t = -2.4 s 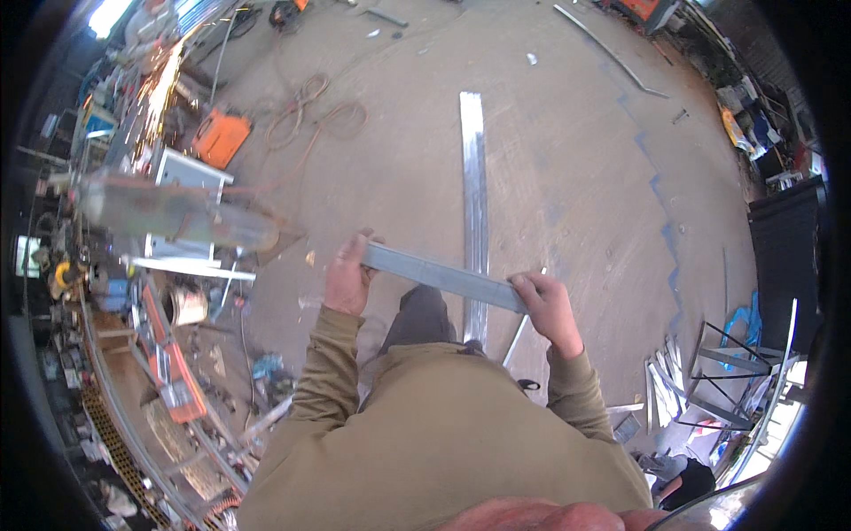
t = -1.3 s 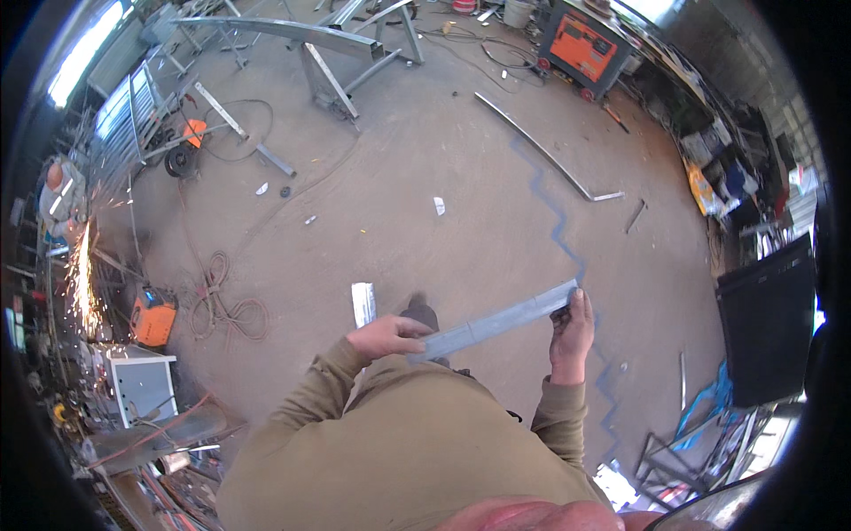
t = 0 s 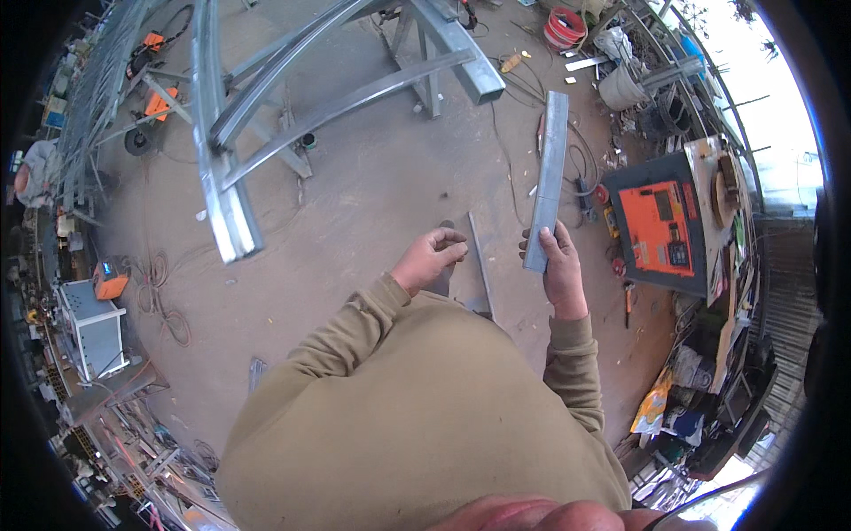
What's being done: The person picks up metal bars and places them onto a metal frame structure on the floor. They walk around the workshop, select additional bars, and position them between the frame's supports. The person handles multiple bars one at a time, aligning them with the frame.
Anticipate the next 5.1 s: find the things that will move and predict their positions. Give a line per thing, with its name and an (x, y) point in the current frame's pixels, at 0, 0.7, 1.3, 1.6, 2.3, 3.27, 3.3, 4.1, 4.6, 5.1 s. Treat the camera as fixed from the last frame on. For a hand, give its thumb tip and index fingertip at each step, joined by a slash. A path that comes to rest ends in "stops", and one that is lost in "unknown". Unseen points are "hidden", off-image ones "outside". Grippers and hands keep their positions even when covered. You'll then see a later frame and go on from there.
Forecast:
short galvanized metal bar: (551, 179) (491, 70) (486, 72) (487, 73) (488, 69) (488, 65) (489, 65) (488, 69) (490, 71) (508, 22)
long shiny metal bar: (339, 105) (339, 105) (361, 114) (364, 113) (375, 106) (369, 100) (370, 99) (388, 99) (424, 127) (427, 99)
left hand: (464, 248)/(463, 242) (425, 98)/(426, 104) (394, 100)/(387, 101) (396, 98)/(386, 102) (406, 96)/(399, 97) (414, 89)/(407, 92) (414, 89)/(407, 92) (417, 98)/(409, 99) (418, 133)/(419, 129) (426, 118)/(426, 115)
right hand: (543, 229)/(536, 217) (508, 93)/(497, 98) (505, 93)/(496, 101) (506, 95)/(498, 102) (506, 91)/(498, 97) (508, 93)/(500, 97) (509, 93)/(500, 97) (506, 90)/(497, 96) (509, 93)/(500, 99) (526, 48)/(509, 47)

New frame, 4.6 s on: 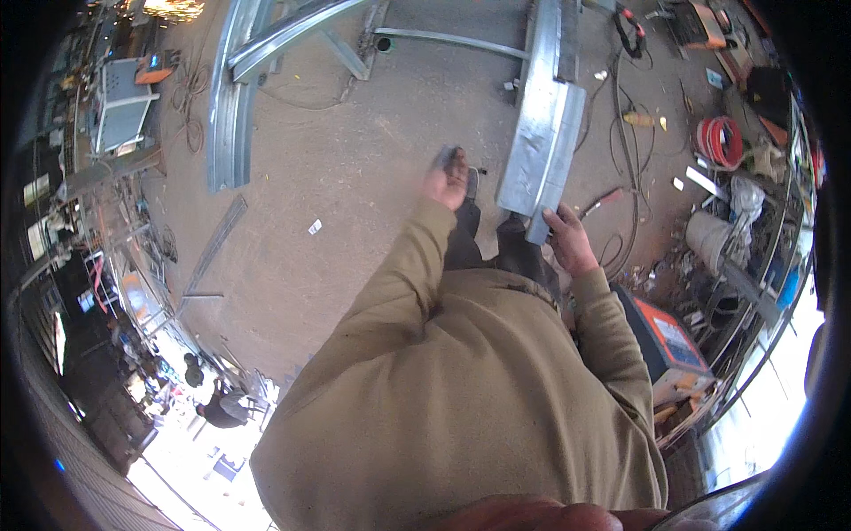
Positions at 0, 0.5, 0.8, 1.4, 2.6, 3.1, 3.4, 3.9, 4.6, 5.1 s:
short galvanized metal bar: (560, 165) (602, 173) (593, 133) (556, 131) (584, 180) (567, 184) (527, 173) (424, 206) (359, 295) (293, 308)
long shiny metal bar: (445, 162) (445, 164) (408, 152) (376, 144) (382, 122) (371, 111) stops
left hand: (441, 157)/(448, 150) (439, 170)/(442, 165) (428, 168)/(428, 159) (442, 175)/(436, 164) (431, 133)/(424, 127) (440, 159)/(441, 156) (483, 201)/(497, 186) (412, 191)/(419, 179) (366, 286)/(374, 279) (296, 315)/(306, 302)
right hand: (547, 210)/(541, 199) (575, 231)/(572, 196) (539, 236)/(546, 196) (547, 215)/(549, 196) (569, 229)/(570, 224) (554, 234)/(561, 227) (533, 247)/(546, 226) (490, 251)/(495, 229) (393, 293)/(396, 285) (294, 296)/(302, 290)

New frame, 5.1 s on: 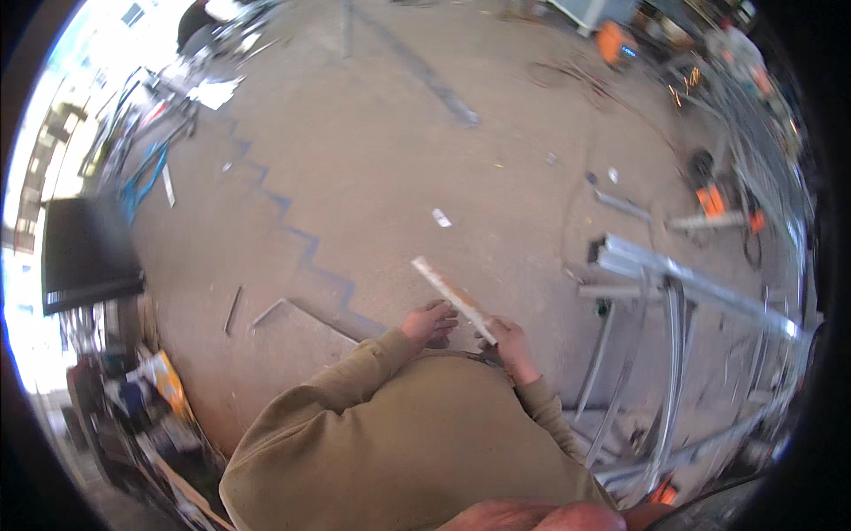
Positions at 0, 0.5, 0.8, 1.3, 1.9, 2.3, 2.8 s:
short galvanized metal bar: (455, 300) (434, 190) (401, 106) stops
left hand: (445, 304)/(450, 305) (358, 287)/(360, 289) (358, 305)/(361, 310) (325, 254)/(331, 264) (275, 222)/(281, 233) (231, 155)/(234, 167) (223, 77)/(223, 84)
right hand: (487, 323)/(483, 322) (441, 180)/(443, 188) (400, 98)/(400, 105) (372, 125)/(372, 128) (314, 109)/(317, 112) (291, 74)/(292, 76) (303, 49)/(311, 50)

